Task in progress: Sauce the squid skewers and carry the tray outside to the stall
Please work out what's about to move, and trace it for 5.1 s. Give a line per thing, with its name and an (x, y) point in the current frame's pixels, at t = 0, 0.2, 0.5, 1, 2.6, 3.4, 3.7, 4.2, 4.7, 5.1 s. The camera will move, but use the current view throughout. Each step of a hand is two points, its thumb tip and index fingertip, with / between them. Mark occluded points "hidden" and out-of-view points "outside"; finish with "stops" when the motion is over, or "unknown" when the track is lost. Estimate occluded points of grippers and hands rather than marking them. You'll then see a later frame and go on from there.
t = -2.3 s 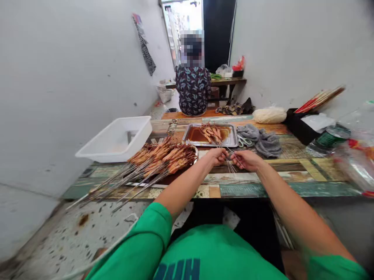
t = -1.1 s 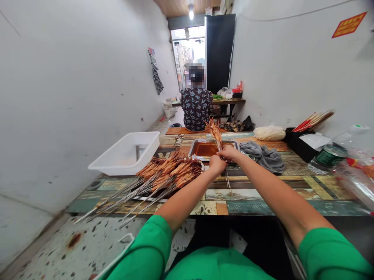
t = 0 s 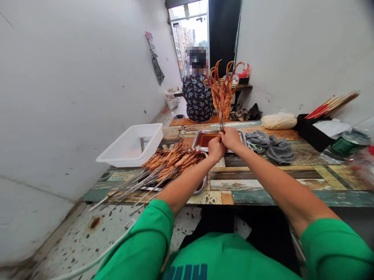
bunch of squid skewers: (222, 105) (222, 107) (221, 111) (217, 127) (229, 144) (227, 144) (228, 143) (223, 142) stops
left hand: (222, 139)/(226, 145) (223, 141)/(226, 148) (223, 151)/(227, 157) (236, 158)/(240, 157) (248, 164)/(249, 168) (258, 153)/(260, 156) (259, 150)/(261, 152) (256, 151)/(258, 155) (255, 150)/(257, 153) (253, 154)/(256, 155)
right hand: (220, 132)/(221, 134) (221, 136)/(221, 137) (222, 144)/(222, 147) (225, 150)/(229, 150) (233, 150)/(234, 152) (264, 160)/(264, 164) (261, 151)/(261, 155) (261, 151)/(262, 154) (261, 151)/(260, 155) (249, 155)/(251, 160)

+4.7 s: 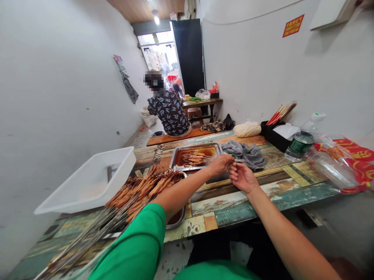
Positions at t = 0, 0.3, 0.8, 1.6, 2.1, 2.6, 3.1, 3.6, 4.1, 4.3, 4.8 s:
left hand: (231, 162)/(233, 164) (230, 165)/(233, 166) (230, 163)/(234, 165) (230, 162)/(233, 163) (230, 161)/(233, 163) (229, 162)/(232, 164) (231, 160)/(236, 160) (231, 157)/(233, 158) stops
right hand: (235, 162)/(235, 167) (225, 168)/(228, 173) (241, 168)/(250, 161) (235, 167)/(245, 160) (231, 165)/(238, 154) (226, 163)/(231, 157) (229, 159)/(231, 166) (251, 156)/(245, 162) (233, 165)/(232, 168) (234, 161)/(233, 168) (256, 151)/(243, 151)

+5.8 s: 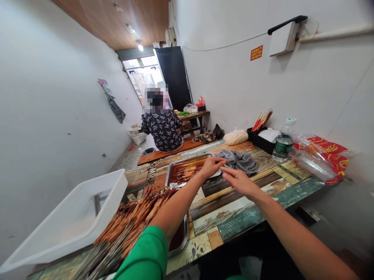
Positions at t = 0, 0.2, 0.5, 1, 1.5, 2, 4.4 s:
left hand: (227, 163)/(227, 163) (226, 163)/(227, 165) (228, 171)/(227, 172) (227, 164)/(226, 166) (228, 166)/(227, 167) (227, 167)/(225, 168) (83, 279)/(91, 261)
right hand: (225, 172)/(224, 169) (226, 172)/(230, 174) (234, 167)/(233, 167) (235, 168)/(240, 173) (233, 158)/(228, 164) (233, 170)/(232, 168) unknown

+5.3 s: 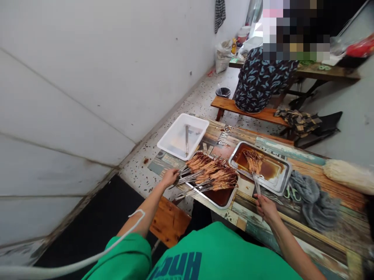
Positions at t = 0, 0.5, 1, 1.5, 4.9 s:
bunch of squid skewers: (254, 166) (253, 165) (255, 168) (258, 173) hidden
left hand: (178, 174)/(181, 172) (183, 183)/(185, 181) (186, 183)/(187, 183) (184, 180)/(183, 176) (194, 204)/(192, 191)
right hand: (256, 191)/(255, 195) (249, 188)/(246, 192) unknown

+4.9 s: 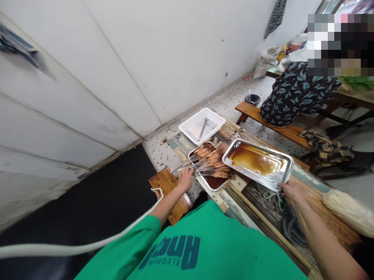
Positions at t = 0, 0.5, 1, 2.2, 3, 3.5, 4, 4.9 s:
shallow metal sauce tray: hidden hidden hidden (207, 149) hidden hidden (256, 161) (256, 161)
left hand: (192, 179)/(193, 169) (188, 179)/(188, 169) (187, 179)/(187, 169) (188, 179)/(188, 169) (185, 176)/(186, 168) (185, 160)/(187, 156) (188, 155)/(189, 153) (198, 153)/(199, 154)

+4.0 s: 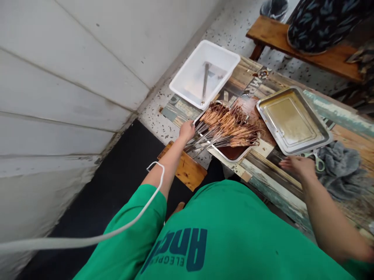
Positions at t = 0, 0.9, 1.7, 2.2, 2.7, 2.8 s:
metal tray piled with squid skewers: (226, 132) (233, 135) (278, 115) (216, 42) outside outside
left hand: (193, 126)/(194, 122) (205, 121)/(206, 120) (221, 89)/(221, 86) unknown

